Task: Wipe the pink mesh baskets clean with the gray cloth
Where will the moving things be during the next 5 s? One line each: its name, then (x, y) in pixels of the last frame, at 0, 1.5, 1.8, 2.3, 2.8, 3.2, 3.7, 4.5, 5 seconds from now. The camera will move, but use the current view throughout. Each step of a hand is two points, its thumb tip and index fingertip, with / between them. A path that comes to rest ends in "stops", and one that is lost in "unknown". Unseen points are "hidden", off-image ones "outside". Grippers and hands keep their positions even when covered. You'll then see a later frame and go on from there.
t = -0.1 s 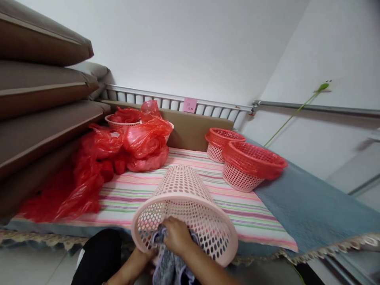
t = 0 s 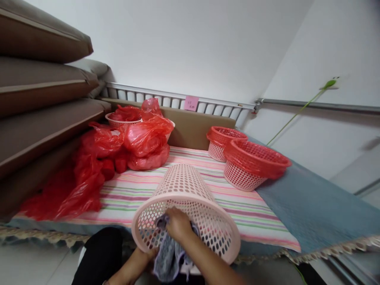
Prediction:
gray cloth: (172, 251) (185, 268) (191, 261) (183, 250) (177, 241) (179, 269) (179, 268) (177, 266) (175, 215)
left hand: (161, 245)/(161, 231) (162, 247)/(165, 252) (156, 243)/(153, 228) (165, 253)/(161, 233) (165, 251)/(157, 235) (166, 250)/(163, 236) (166, 250)/(161, 234) (168, 254)/(166, 238) (167, 250)/(162, 234)
right hand: (171, 221)/(166, 213) (173, 270)/(169, 260) (179, 239)/(173, 231) unknown

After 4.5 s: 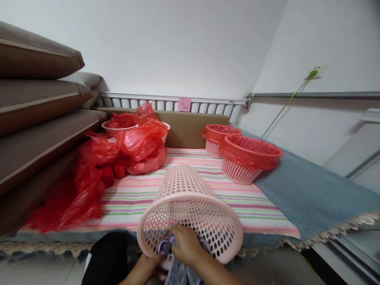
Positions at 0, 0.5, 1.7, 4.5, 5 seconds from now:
gray cloth: (180, 263) (176, 215) hidden (177, 235) (178, 232)
right hand: (176, 244)/(171, 237) (172, 191)/(170, 186) unknown

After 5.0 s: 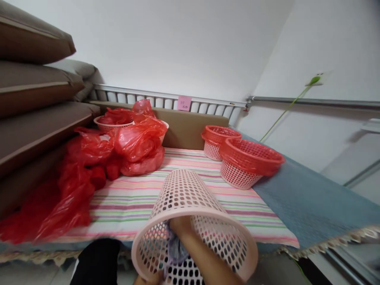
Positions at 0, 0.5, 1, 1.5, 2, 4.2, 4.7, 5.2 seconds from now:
pink mesh basket: (191, 225) (190, 225) (191, 228) (194, 231) (195, 228) (190, 229) (191, 230) (187, 234)
gray cloth: (176, 244) (178, 242) (191, 271) (177, 242) (179, 240) (181, 252) (179, 234) (173, 266)
left hand: (166, 272)/(165, 256) (166, 267)/(165, 260) (160, 276)/(163, 266) (161, 274)/(164, 264) (163, 280)/(167, 262) (157, 273)/(159, 263) (152, 264)/(158, 256) (146, 265)/(151, 255)
right hand: (177, 220)/(174, 207) (170, 215)/(167, 203) (183, 253)/(176, 230) (177, 209)/(182, 197) (167, 220)/(173, 206) (171, 221)/(172, 215) (171, 210)/(174, 205) (167, 246)/(165, 233)

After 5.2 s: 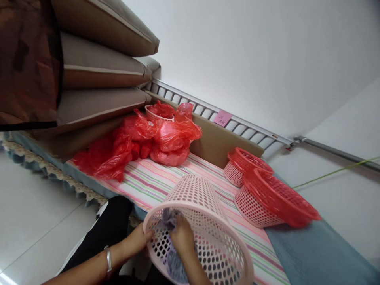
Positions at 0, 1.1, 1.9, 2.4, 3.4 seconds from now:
pink mesh basket: (196, 227) (199, 228) (198, 224) (199, 222) (205, 227)
gray cloth: (174, 245) (182, 226) (177, 232) hidden hidden
left hand: (159, 230)/(161, 227) (164, 230)/(162, 223) (163, 230)/(163, 231) (165, 236)/(163, 238) (167, 239)/(170, 229)
right hand: (174, 228)/(174, 218) (179, 199)/(183, 196) (178, 216)/(178, 208) unknown

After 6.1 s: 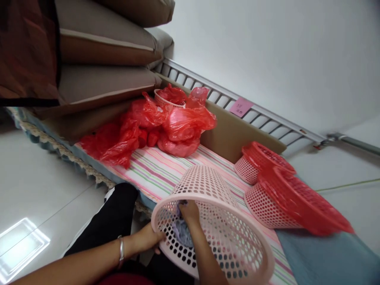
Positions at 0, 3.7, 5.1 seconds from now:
pink mesh basket: (208, 222) (198, 218) (196, 210)
gray cloth: (183, 228) (164, 231) (170, 227)
left hand: (170, 236)/(170, 229) (163, 220)/(161, 215) (169, 226)/(163, 212)
right hand: (179, 201)/(181, 196) (175, 242)/(174, 217) (180, 237)/(177, 221)

